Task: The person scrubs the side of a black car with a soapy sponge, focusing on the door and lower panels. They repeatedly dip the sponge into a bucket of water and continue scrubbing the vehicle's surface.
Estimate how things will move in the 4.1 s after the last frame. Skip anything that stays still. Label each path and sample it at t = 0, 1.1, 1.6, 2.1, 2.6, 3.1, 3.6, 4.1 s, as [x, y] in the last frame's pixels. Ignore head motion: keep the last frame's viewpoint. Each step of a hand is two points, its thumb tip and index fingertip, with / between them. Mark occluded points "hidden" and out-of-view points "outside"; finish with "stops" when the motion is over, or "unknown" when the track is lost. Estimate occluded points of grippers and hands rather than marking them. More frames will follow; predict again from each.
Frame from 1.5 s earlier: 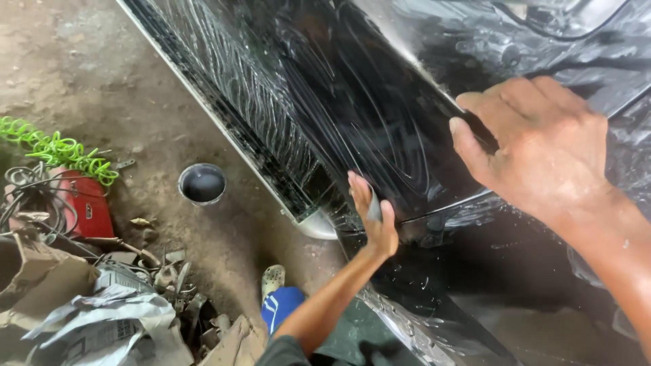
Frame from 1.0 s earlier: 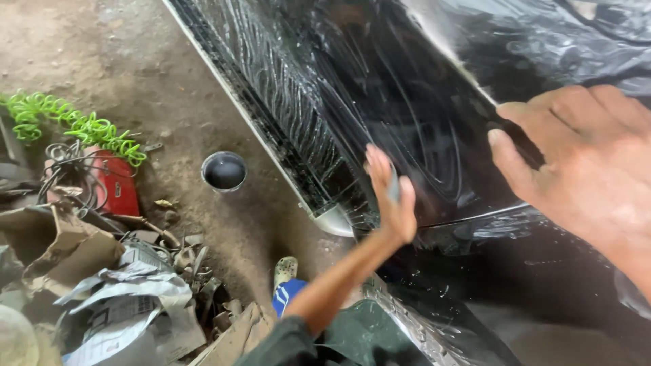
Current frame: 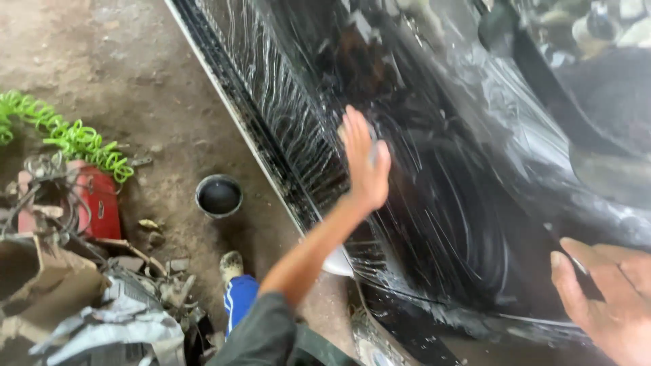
grey sandpaper sponge pad: [371, 145] outside outside [307, 19] [360, 44] [328, 34] [328, 17] [347, 41]
left hand: [385, 154]/[358, 123] outside outside/[278, 14] outside outside outside outside outside
right hand: [559, 262]/[567, 246] [636, 191]/outside outside [384, 64]/[392, 99] [358, 41]/[366, 51] [327, 38]/[341, 49] [329, 9]/[340, 26] [347, 30]/[359, 53]

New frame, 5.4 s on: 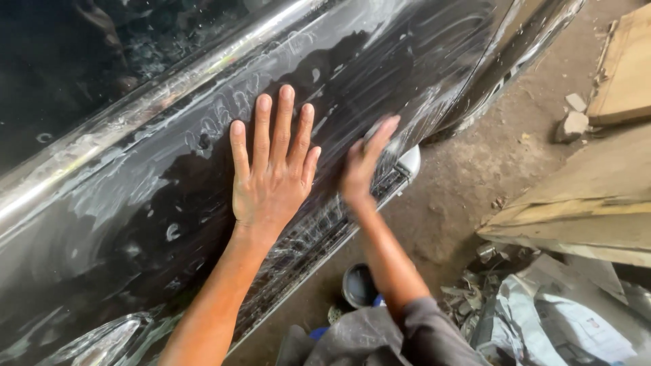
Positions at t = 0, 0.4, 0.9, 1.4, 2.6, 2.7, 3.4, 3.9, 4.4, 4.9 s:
grey sandpaper sponge pad: [372, 135] [352, 151] [387, 122] [422, 100] [399, 142] [454, 95] [453, 92] [483, 80] [473, 90] [499, 41]
left hand: [316, 148]/[306, 100] [316, 149]/[307, 102] [319, 145]/[307, 101] [320, 146]/[309, 102] [331, 145]/[324, 99] [337, 146]/[331, 100] [421, 89]/[435, 45] stops
right hand: [359, 140]/[390, 121] [341, 156]/[373, 131] [372, 131]/[403, 109] [413, 98]/[436, 84] [393, 131]/[416, 116] [445, 93]/[454, 86] [454, 84]/[470, 79] [475, 72]/[482, 63] [466, 92]/[486, 73] [479, 57]/[515, 24]

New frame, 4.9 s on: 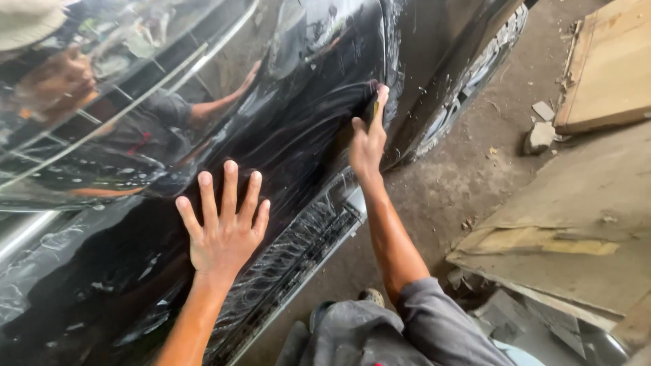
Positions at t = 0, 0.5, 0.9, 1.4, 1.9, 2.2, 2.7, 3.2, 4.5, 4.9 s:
grey sandpaper sponge pad: [373, 107] [354, 137] [344, 137] [363, 144] [368, 141] [312, 177] [331, 156] [365, 116] [326, 134] [324, 107]
left hand: [263, 203]/[255, 169] [263, 199]/[256, 166] [262, 196]/[254, 162] [259, 197]/[250, 163] [262, 194]/[251, 160] [259, 191]/[254, 162] [268, 196]/[251, 161] [271, 200]/[254, 166] [229, 259]/[226, 232] [146, 345]/[101, 343]
right hand: [358, 124]/[385, 89] [344, 136]/[373, 117] [332, 141]/[361, 119] [355, 145]/[364, 133] [361, 143]/[367, 137] [299, 190]/[317, 165] [318, 158]/[341, 138] [355, 115]/[377, 97] [312, 149]/[333, 121] [301, 124]/[336, 93]

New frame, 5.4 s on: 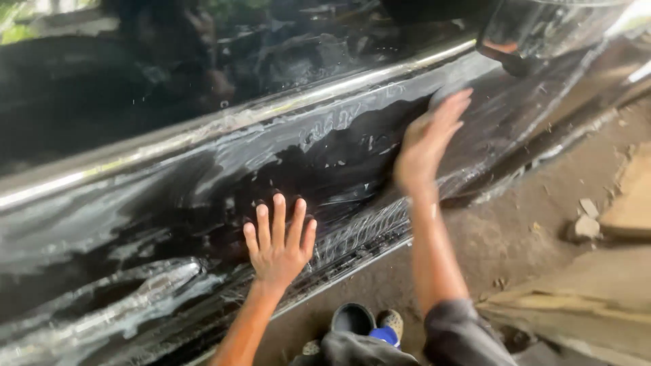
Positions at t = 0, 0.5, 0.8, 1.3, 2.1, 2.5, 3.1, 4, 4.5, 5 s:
grey sandpaper sponge pad: [441, 104] [375, 138] [467, 69] [427, 110] [466, 105] [488, 110] [562, 65] [532, 60] [528, 72] [529, 45]
left hand: [311, 221]/[300, 199] [305, 216]/[296, 195] [317, 210]/[306, 186] [354, 193]/[343, 160] [346, 185]/[339, 159] [345, 185]/[338, 158] [343, 185]/[334, 159] [348, 169]/[327, 151] [331, 178]/[314, 158] [331, 187]/[312, 168]
right hand: [421, 123]/[458, 96] [375, 145]/[409, 114] [443, 80]/[484, 49] [424, 117]/[457, 86] [484, 94]/[501, 66] [499, 98]/[517, 68] [544, 69]/[567, 42] [526, 67]/[547, 38] [522, 78]/[554, 46] [534, 44]/[542, 16]

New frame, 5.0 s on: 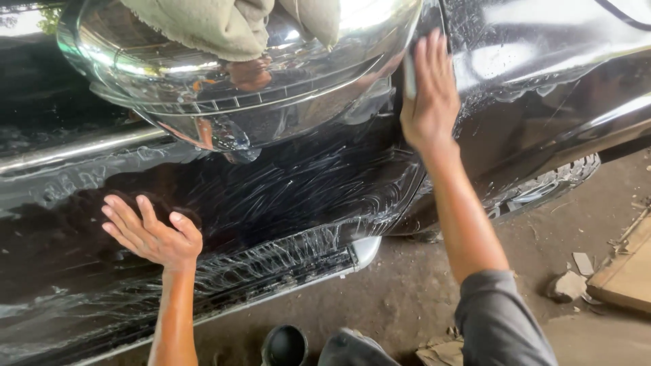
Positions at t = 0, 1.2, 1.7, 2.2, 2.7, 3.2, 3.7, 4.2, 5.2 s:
grey sandpaper sponge pad: [412, 73] [255, 206] [254, 222] [341, 200] [326, 202] [341, 196] [366, 195] [274, 326] outside
left hand: [171, 212]/[137, 193] [89, 257]/[52, 233] [91, 251]/[61, 226] [97, 251]/[64, 227] [94, 253]/[60, 228] [92, 253]/[56, 229] [82, 260]/[44, 237] [95, 269]/[62, 252] outside
right hand: [417, 72]/[423, 40] [248, 208]/[268, 186] [236, 227]/[260, 210] [310, 200]/[328, 192] [301, 201]/[337, 199] [328, 195]/[357, 195] [355, 198]/[353, 197] [274, 322]/[273, 314] outside

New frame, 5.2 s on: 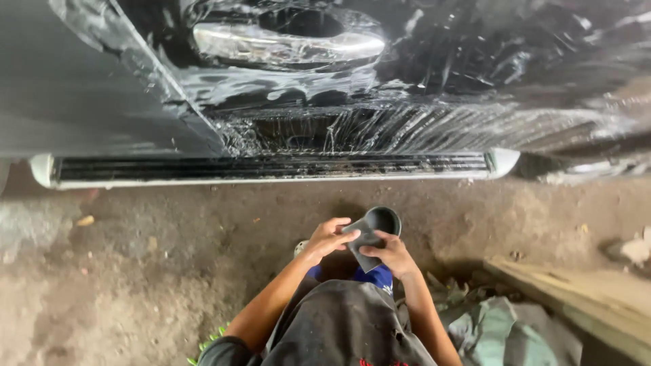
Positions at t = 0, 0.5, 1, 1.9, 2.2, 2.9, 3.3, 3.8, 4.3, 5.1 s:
grey sandpaper sponge pad: [363, 244] [321, 253] [351, 230] [359, 229] [337, 227] [441, 226] [568, 116] [573, 105] [578, 94] [614, 109]
left hand: [356, 231]/[347, 219] [310, 250]/[306, 245] [339, 225]/[341, 223] [357, 226]/[355, 224] [344, 212]/[338, 216] [422, 200]/[414, 204] outside [607, 15]/outside [634, 27]/outside [610, 47]/outside
right hand: [364, 247]/[364, 236] [325, 252]/[327, 246] [362, 238]/[360, 225] [365, 231]/[363, 229] [346, 229]/[340, 227] [450, 231]/[448, 217] [584, 106]/[592, 106] [570, 101]/[570, 113] [572, 93]/[592, 101] [625, 110]/[620, 117]

